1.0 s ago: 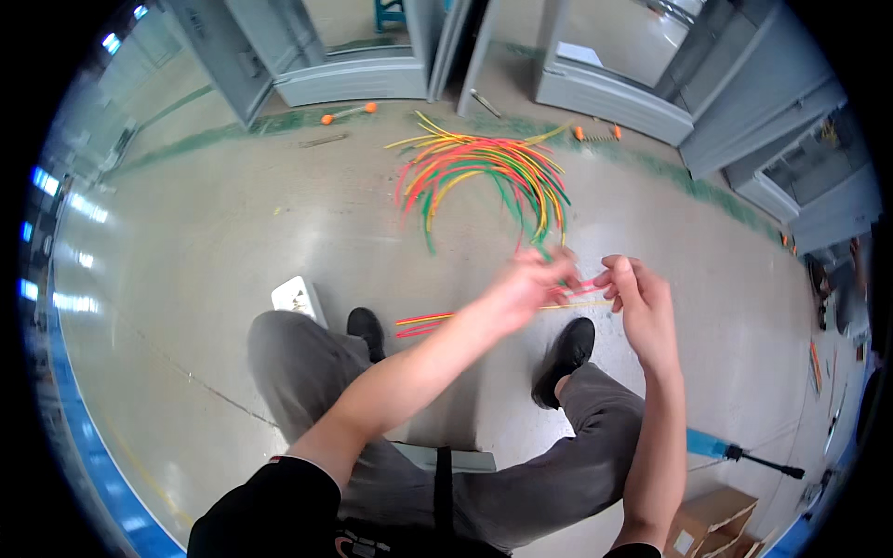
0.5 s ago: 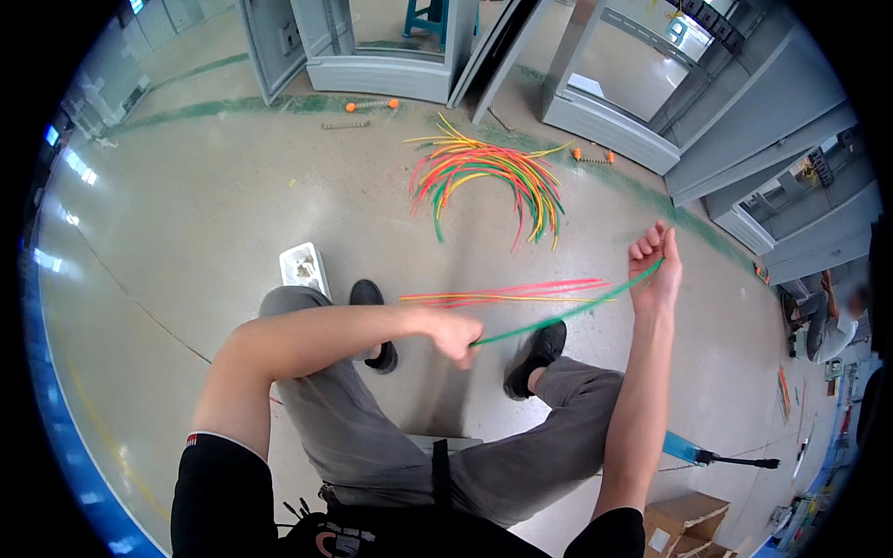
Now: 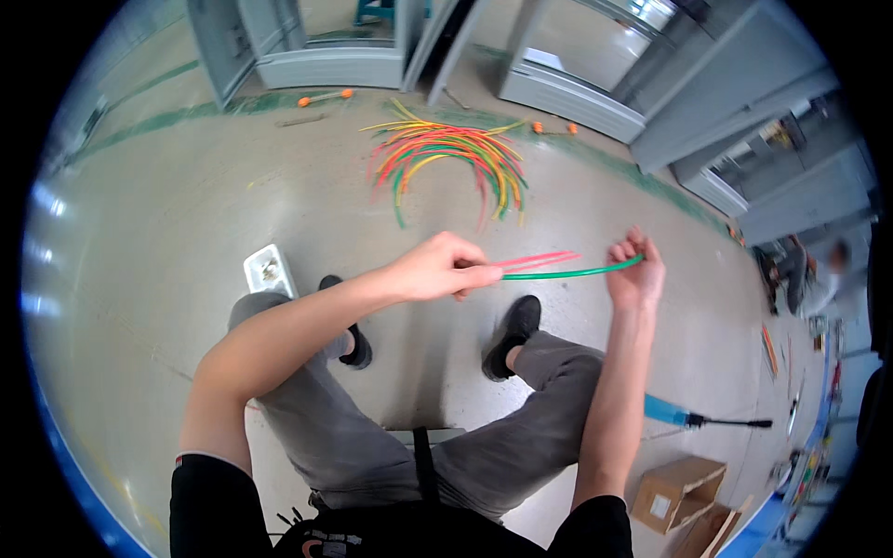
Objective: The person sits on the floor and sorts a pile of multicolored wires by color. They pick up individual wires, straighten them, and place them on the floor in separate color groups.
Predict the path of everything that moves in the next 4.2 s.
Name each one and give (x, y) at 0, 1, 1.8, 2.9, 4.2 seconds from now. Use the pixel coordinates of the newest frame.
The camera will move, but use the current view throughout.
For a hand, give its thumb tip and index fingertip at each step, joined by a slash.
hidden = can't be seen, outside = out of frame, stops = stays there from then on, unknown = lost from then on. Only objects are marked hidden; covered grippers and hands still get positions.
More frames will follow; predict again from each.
green wire: (513, 276) (496, 227) (526, 238) (552, 220) (572, 225)
left hand: (494, 269)/(480, 286) (478, 233)/(471, 244) (489, 242)/(482, 249) (485, 226)/(481, 234) (469, 217)/(464, 216)
right hand: (646, 230)/(631, 224) (591, 213)/(569, 221) (588, 215)/(568, 225) (619, 216)/(593, 225) (630, 224)/(604, 232)

